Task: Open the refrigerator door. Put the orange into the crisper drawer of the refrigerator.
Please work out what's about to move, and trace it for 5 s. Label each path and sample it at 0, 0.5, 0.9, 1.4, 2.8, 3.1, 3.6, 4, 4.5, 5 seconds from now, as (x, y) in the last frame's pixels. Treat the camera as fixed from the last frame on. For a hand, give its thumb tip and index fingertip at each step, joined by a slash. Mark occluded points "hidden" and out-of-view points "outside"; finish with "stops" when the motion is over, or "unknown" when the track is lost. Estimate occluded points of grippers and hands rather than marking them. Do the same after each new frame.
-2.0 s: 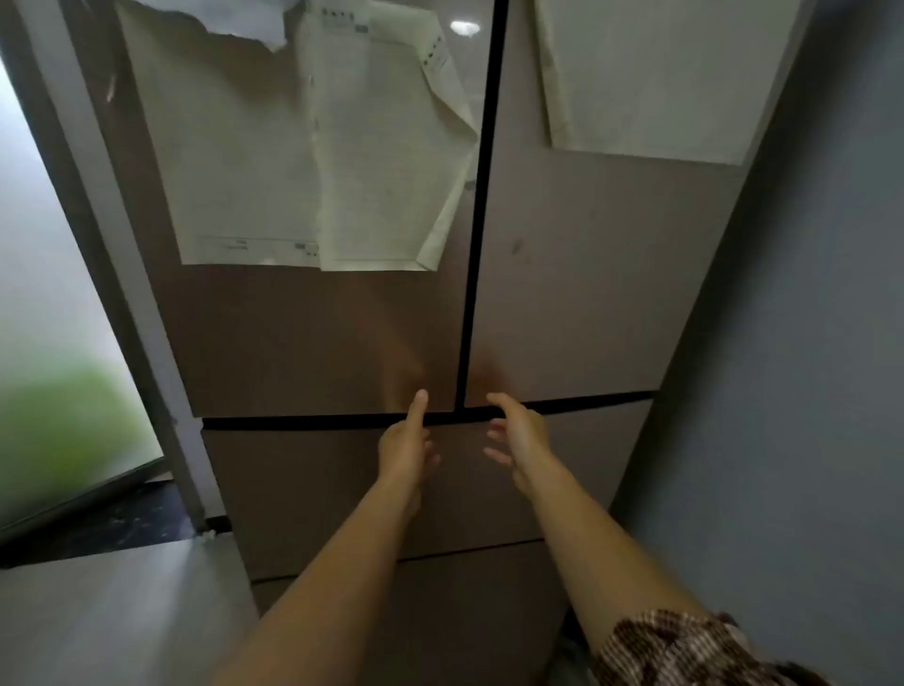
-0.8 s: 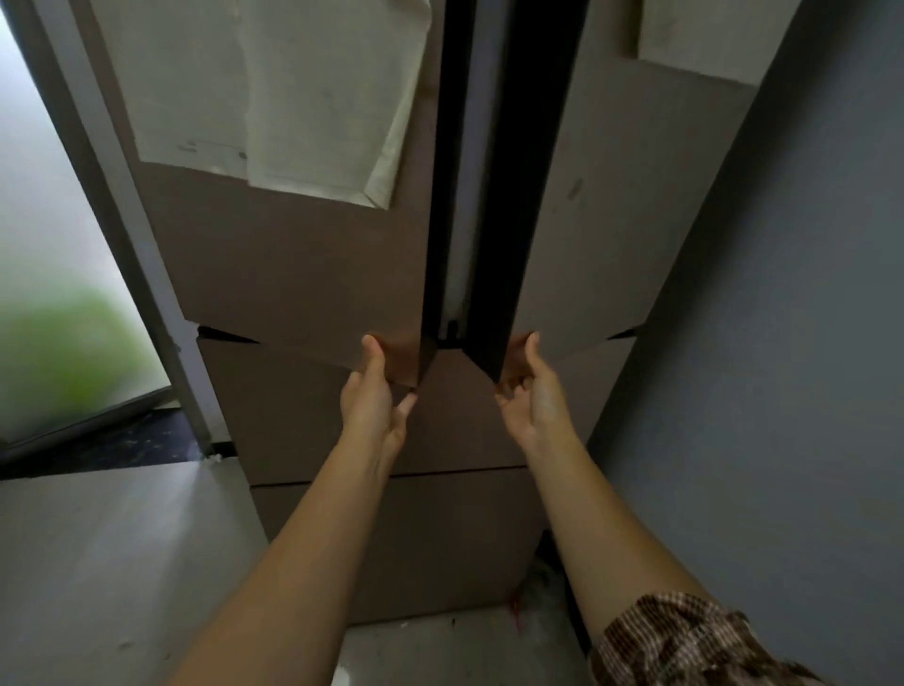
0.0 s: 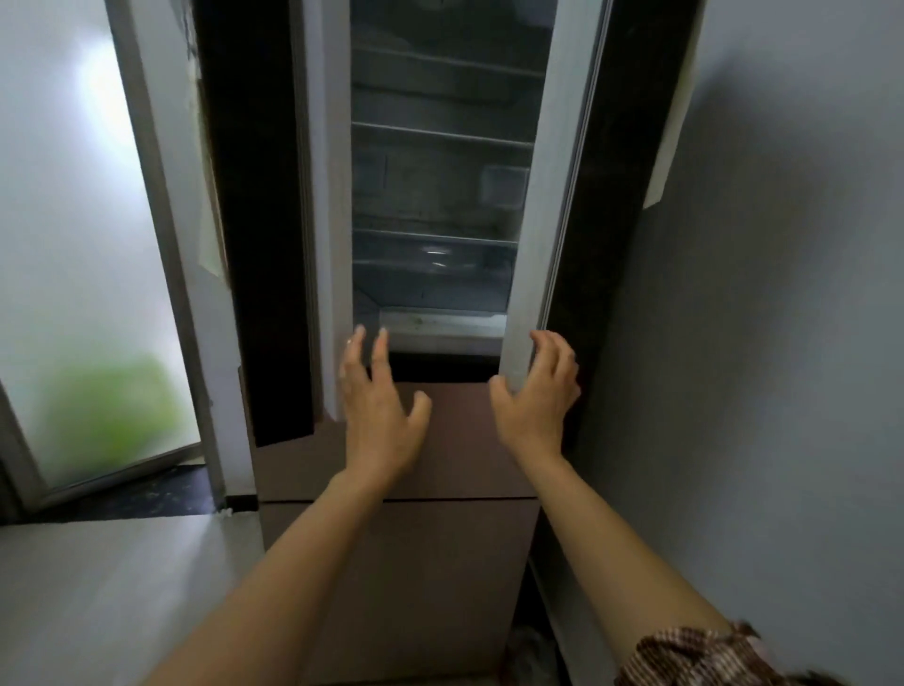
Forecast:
left refrigerator door: (268, 212) (184, 159) (128, 153) (102, 140) hidden hidden hidden hidden hidden hidden
right refrigerator door: (600, 191) (677, 158) (689, 182) (691, 183) hidden hidden hidden hidden hidden hidden
left hand: (418, 382)/(377, 325) (356, 388)/(340, 318) (302, 388)/(255, 322) (293, 383)/(231, 315) unknown
right hand: (499, 369)/(533, 327) (542, 381)/(574, 318) (587, 387)/(640, 334) (566, 388)/(613, 339) unknown

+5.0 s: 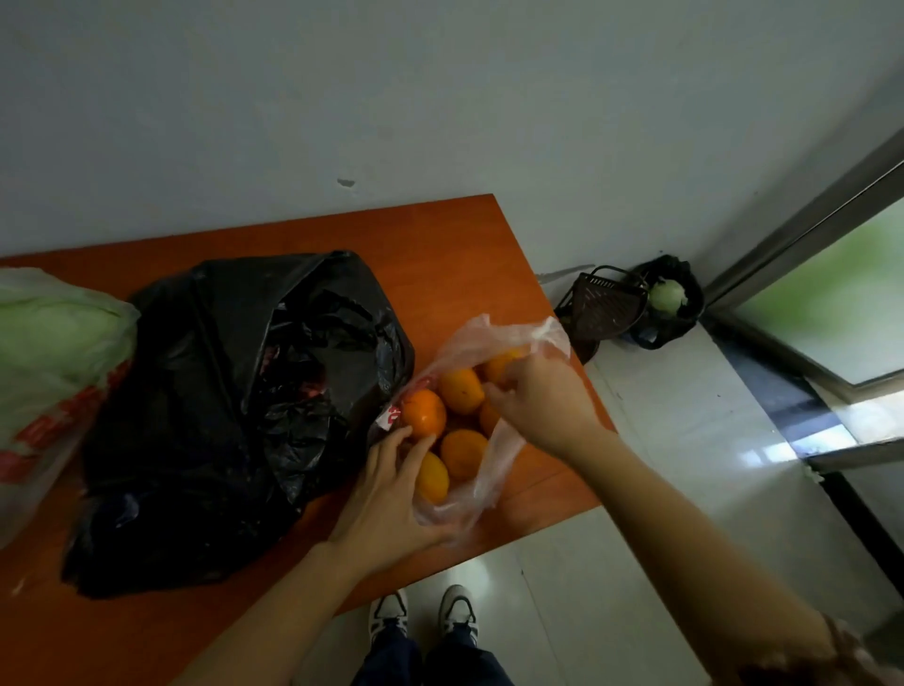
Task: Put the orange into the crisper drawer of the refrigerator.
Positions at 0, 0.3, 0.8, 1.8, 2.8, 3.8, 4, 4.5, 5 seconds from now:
yellowish orange: (429, 478) (428, 475) (419, 461) outside hidden hidden hidden hidden hidden
orange: (463, 454) (457, 448) (468, 443) outside hidden hidden hidden hidden hidden
left hand: (466, 524)/(434, 430) (440, 487)/(432, 447) (439, 489)/(414, 430) outside unknown
right hand: (488, 383)/(513, 407) (459, 469)/(449, 427) (469, 466)/(472, 415) unknown

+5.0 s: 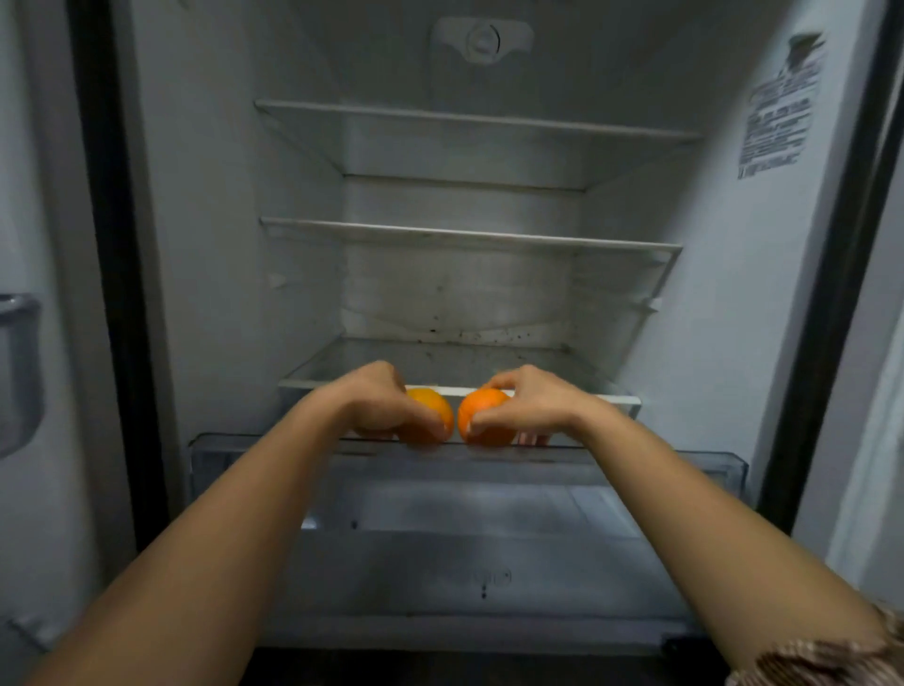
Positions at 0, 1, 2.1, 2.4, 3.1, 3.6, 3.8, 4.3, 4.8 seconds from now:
yellowish orange: (425, 416) (379, 517) stops
orange: (484, 416) (451, 526) stops
left hand: (451, 432)/(407, 431) (393, 472)/(391, 471) (348, 457)/(343, 437) outside unknown
right hand: (466, 426)/(476, 400) (460, 478)/(453, 481) (424, 480)/(435, 451) outside unknown

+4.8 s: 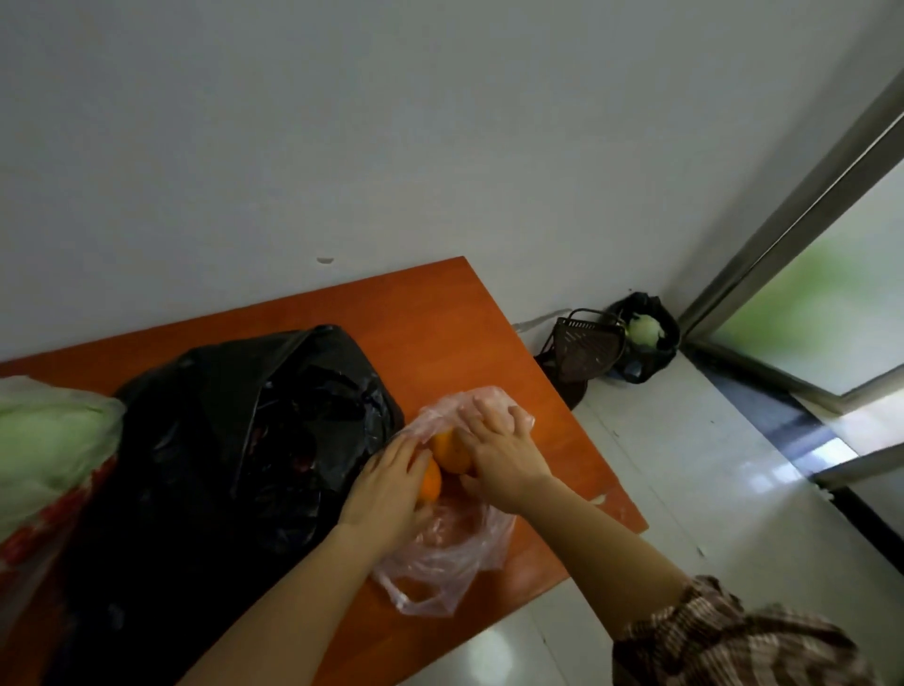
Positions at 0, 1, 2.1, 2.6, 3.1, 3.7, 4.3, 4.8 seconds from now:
deep-colored orange: (425, 480) (426, 477) (701, 394) hidden hidden hidden hidden hidden
yellowish orange: (452, 450) (448, 444) (797, 446) hidden hidden hidden hidden hidden
left hand: (431, 522)/(427, 459) (417, 487)/(423, 430) (719, 444)/(694, 349) unknown
right hand: (461, 474)/(453, 415) (451, 462)/(449, 405) (775, 462)/(808, 419) unknown

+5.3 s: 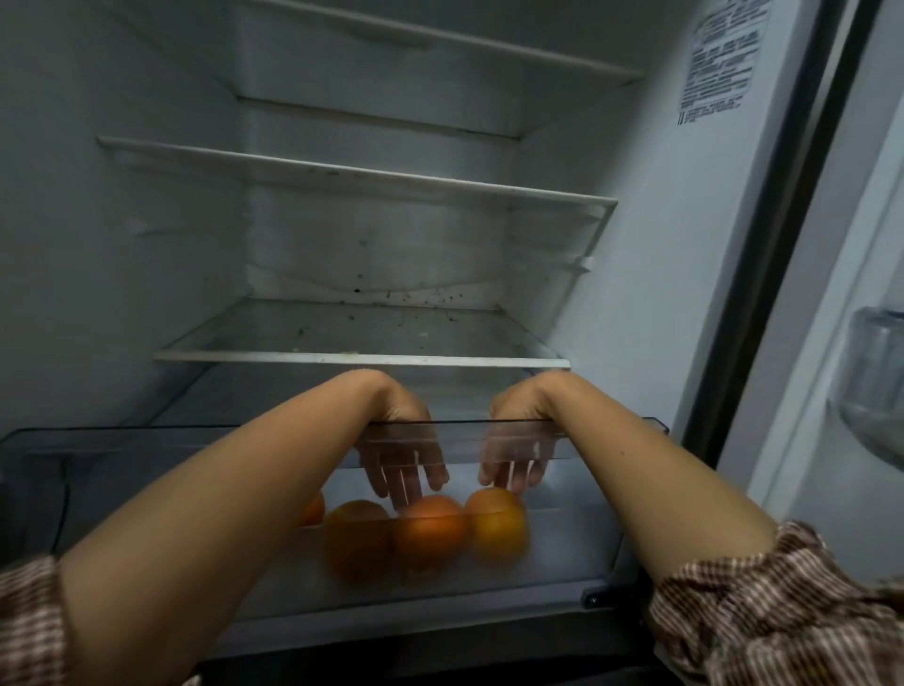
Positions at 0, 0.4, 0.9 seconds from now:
left hand: (440, 473)/(435, 487) (401, 348)/(401, 347) (202, 474)/(200, 404)
right hand: (483, 477)/(486, 483) (441, 384)/(443, 387) (307, 428)/(319, 397)

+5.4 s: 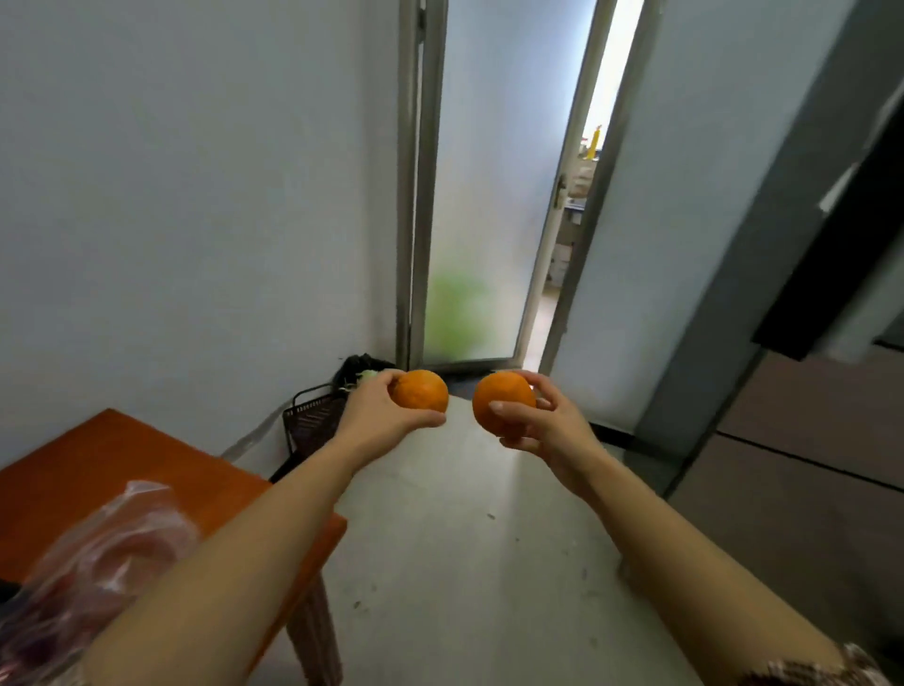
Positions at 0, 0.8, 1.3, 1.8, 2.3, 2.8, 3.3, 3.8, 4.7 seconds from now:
orange: (420, 395) outside outside outside outside outside outside outside hidden
orange: (504, 402) outside outside outside outside outside outside outside hidden
left hand: (449, 416)/(414, 373) outside outside outside outside outside outside outside outside
right hand: (489, 406)/(505, 372) outside outside outside outside outside outside outside outside

